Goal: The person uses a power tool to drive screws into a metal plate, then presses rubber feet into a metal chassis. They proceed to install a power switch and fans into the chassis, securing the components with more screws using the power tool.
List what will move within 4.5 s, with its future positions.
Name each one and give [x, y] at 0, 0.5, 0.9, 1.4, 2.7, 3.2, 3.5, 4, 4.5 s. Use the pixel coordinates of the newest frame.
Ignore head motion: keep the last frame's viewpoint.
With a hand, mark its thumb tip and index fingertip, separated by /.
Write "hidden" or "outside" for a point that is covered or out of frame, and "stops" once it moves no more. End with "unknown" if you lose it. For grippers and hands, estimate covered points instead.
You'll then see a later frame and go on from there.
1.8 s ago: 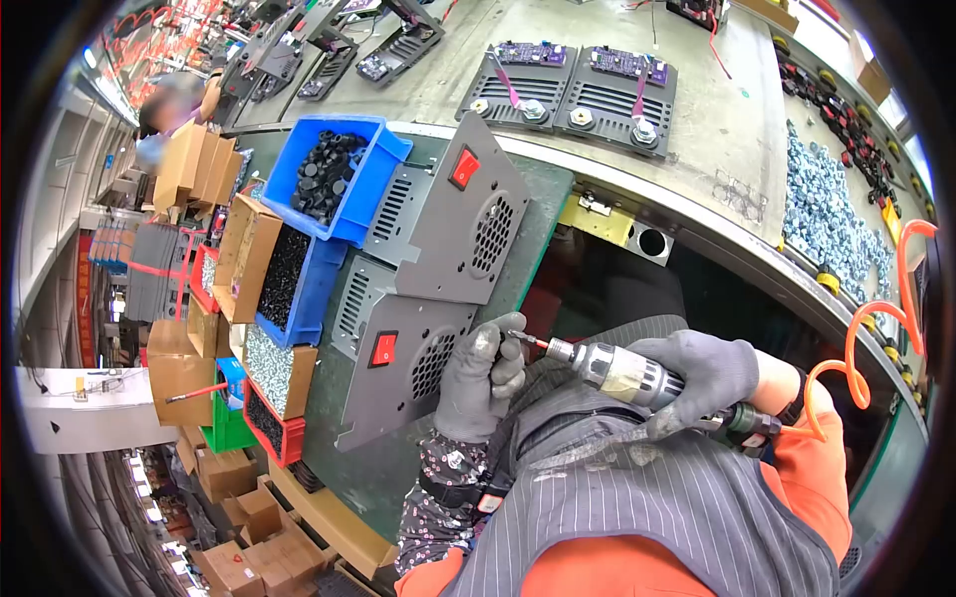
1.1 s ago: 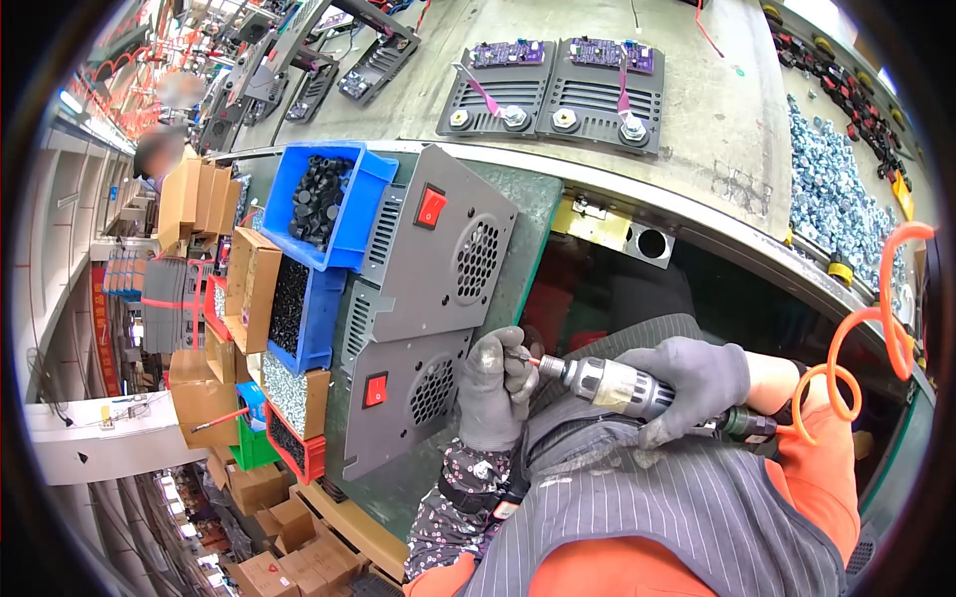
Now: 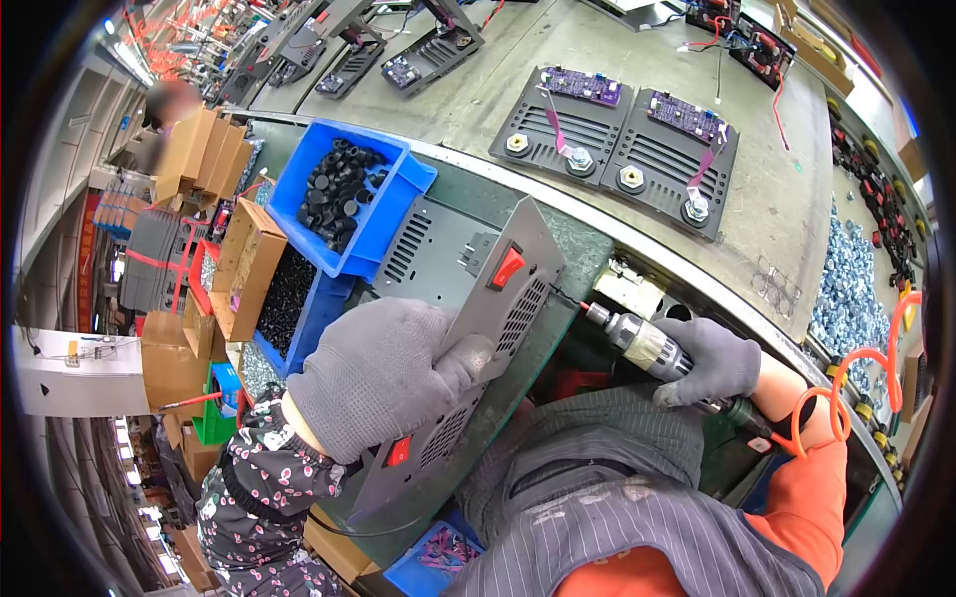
pneumatic screwdriver: [668, 360] [664, 357] [660, 363] [635, 417] [706, 310] stops
gray metal chassis with red switch: [485, 291] [484, 286] [477, 290] [477, 290] [477, 290] [333, 333] [464, 327] [460, 341] [460, 341]
gray metal chassis with red switch: [418, 440] [418, 440] [418, 440] [418, 440] [373, 430] [364, 467] [357, 471] [341, 497] [342, 493]
vented panel with purple circuit board: [671, 161] [671, 161] [671, 161] [671, 161] [671, 161] [671, 161] [671, 161] [671, 161] [717, 186]
left hand: [487, 351]/[458, 348] [481, 354]/[455, 344] [420, 347]/[420, 324] [319, 310]/[299, 294] [365, 472]/[348, 463] [326, 514]/[328, 492] [305, 516]/[289, 492] [351, 503]/[327, 488] [347, 509]/[322, 492]
right hand: [661, 403]/[651, 349] [657, 397]/[645, 343] [661, 412]/[651, 362] [631, 448]/[630, 405] [577, 289]/[589, 230] [372, 391]/[360, 294] [383, 395]/[372, 352] [797, 191]/[800, 179] [764, 213]/[754, 214]

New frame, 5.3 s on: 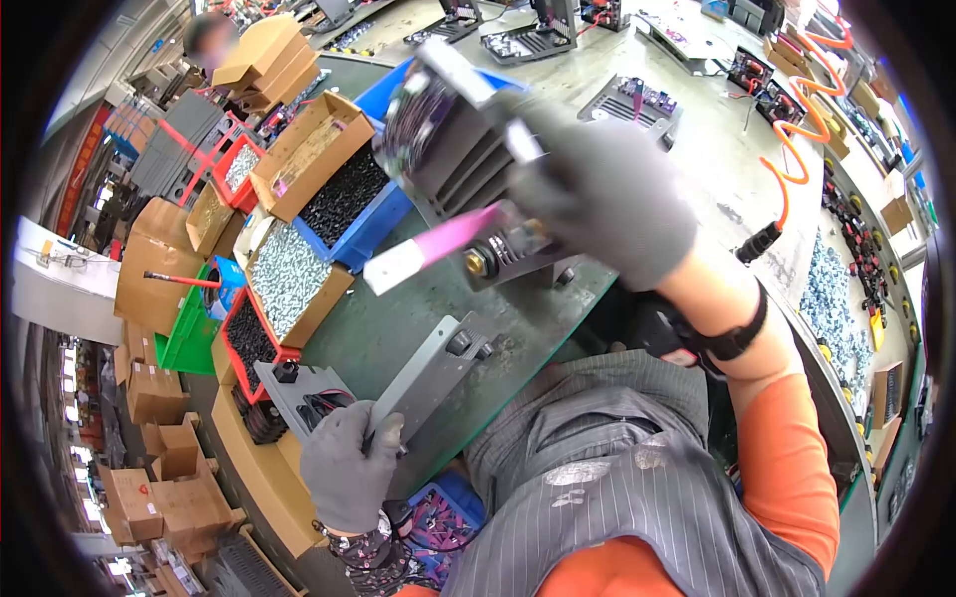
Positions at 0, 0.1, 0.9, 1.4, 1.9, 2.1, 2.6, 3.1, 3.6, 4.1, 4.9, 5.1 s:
gray metal chassis with red switch: [545, 269] [545, 269] [545, 269] [626, 200] [578, 226] [576, 225] [578, 225] [583, 221] [562, 241] [577, 220] stops
gray metal chassis with red switch: [415, 391] [411, 399] [423, 368] [409, 397] stops
vented panel with purple circuit board: [463, 164] [428, 224] [417, 255] [400, 250] stops
vented panel with purple circuit board: [633, 109] [633, 109] [633, 109] [633, 109] [633, 109] [636, 112] [597, 117] [570, 125] [565, 134] stops
left hand: [404, 416]/[373, 412] [398, 428]/[368, 424] [418, 403]/[382, 381] [600, 220]/[597, 158] [545, 273]/[545, 194] [545, 273]/[546, 196] [552, 274]/[545, 200] [553, 274]/[548, 200] [301, 194]/[295, 159] [263, 352]/[250, 348] [237, 346]/[242, 335] [228, 347]/[233, 340]
right hand: [544, 180]/[535, 135] [488, 229]/[478, 193] [420, 270]/[406, 223] [608, 311]/[597, 296] [676, 138]/[688, 139] [659, 134]/[668, 139] [626, 118]/[611, 98] [611, 136]/[573, 97] [642, 176]/[623, 170] [663, 200]/[641, 190] [747, 268]/[743, 267] [721, 267]/[717, 266]

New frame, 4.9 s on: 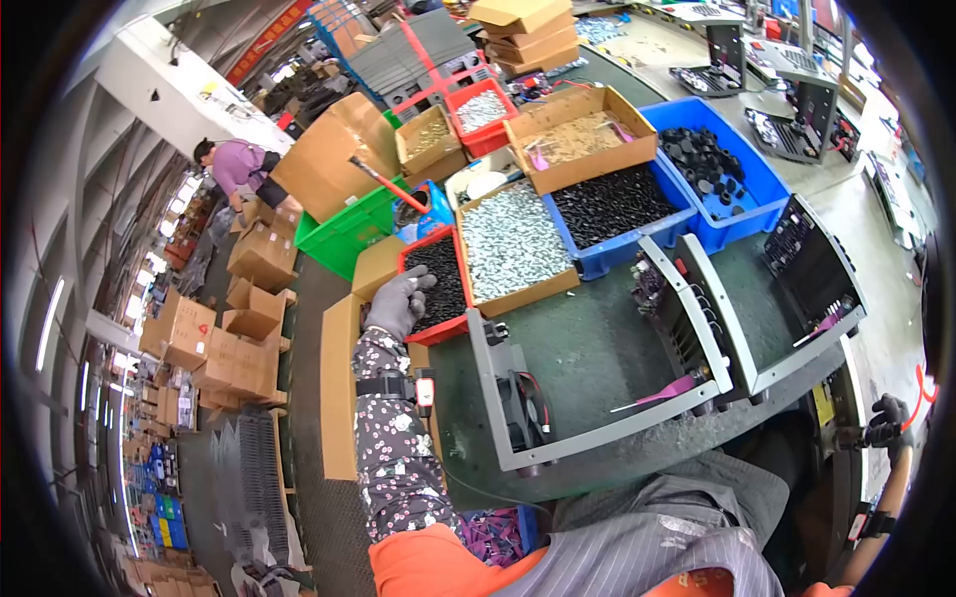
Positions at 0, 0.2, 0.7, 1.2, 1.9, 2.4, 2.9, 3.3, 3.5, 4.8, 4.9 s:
pneumatic screwdriver: [869, 436] [859, 438] [856, 444] [836, 478] [804, 503] [813, 498] [864, 434] [865, 428] [866, 426] [827, 440] [823, 489]
gray metal chassis with red switch: [799, 358] [799, 358] [799, 358] [799, 358] [799, 358] [799, 358] [799, 358] [815, 347] [817, 349] [765, 339] [765, 339]
handful of black screws: [420, 287] [411, 282] [444, 296] [729, 430] [799, 406] [817, 406] hidden hidden hidden hidden [766, 413]
left hand: [416, 278]/[424, 269] [406, 273]/[415, 270] [432, 297]/[448, 275] [714, 441]/[736, 405] [800, 390]/[807, 397] [826, 399]/[816, 409] [865, 325]/[850, 312] [850, 323]/[830, 328] [849, 325]/[831, 330] [772, 396]/[780, 394] [769, 399]/[779, 399]
right hand: [861, 448]/[858, 444] [849, 437]/[846, 434] [854, 440]/[842, 433] [836, 519]/[840, 473] [814, 536]/[806, 490] [823, 529]/[822, 484] [875, 458]/[869, 429] [873, 452]/[869, 419] [875, 449]/[870, 412] [820, 519]/[823, 473] [822, 520]/[824, 473]

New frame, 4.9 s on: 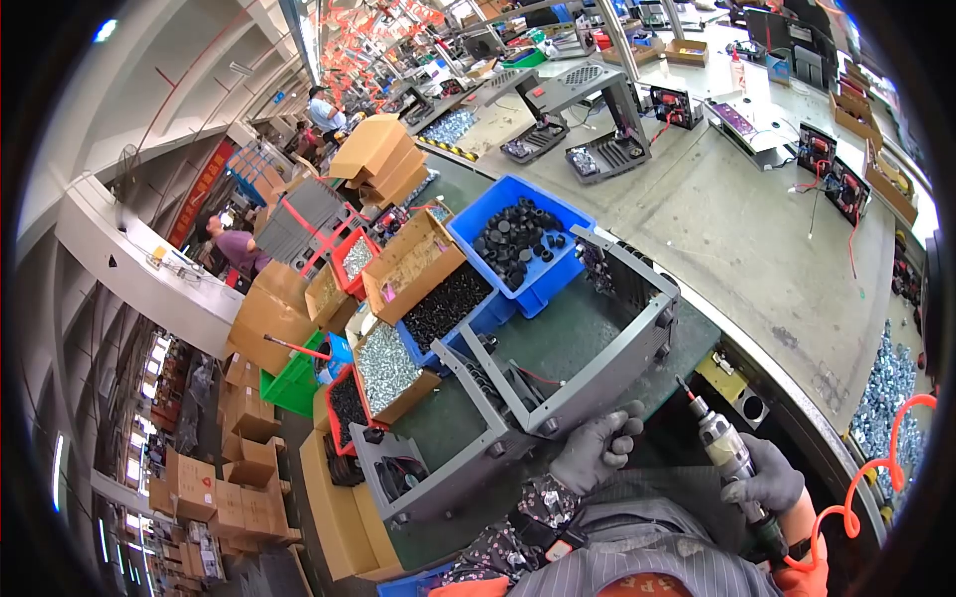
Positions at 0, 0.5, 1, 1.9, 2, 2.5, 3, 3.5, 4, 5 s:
pneumatic screwdriver: [733, 466] [732, 478] [720, 493] [748, 415] [745, 407] [741, 397] [736, 431] [717, 477] [713, 488] [747, 400]
gray metal chassis with red switch: [597, 370] [597, 370] [597, 370] [597, 370] [597, 370] [616, 362] stops
handful of black screws: [623, 425] [630, 422] [638, 417] hidden hidden hidden hidden [641, 410] [640, 417] hidden
left hand: [619, 413]/[637, 407] [620, 413]/[638, 403] [622, 399]/[653, 410] [643, 372]/[651, 404] [626, 350]/[625, 364] [631, 338]/[601, 353] [622, 417]/[643, 406] [626, 403]/[644, 403] [635, 400]/[651, 409] [631, 361]/[609, 328]
right hand: [721, 504]/[718, 454] [722, 519]/[716, 466] [712, 535]/[702, 477] [736, 444]/[735, 402] [733, 437]/[730, 399] [730, 427]/[726, 386] [721, 454]/[722, 425] [710, 510]/[702, 466] [707, 524]/[696, 469] [738, 430]/[732, 391]

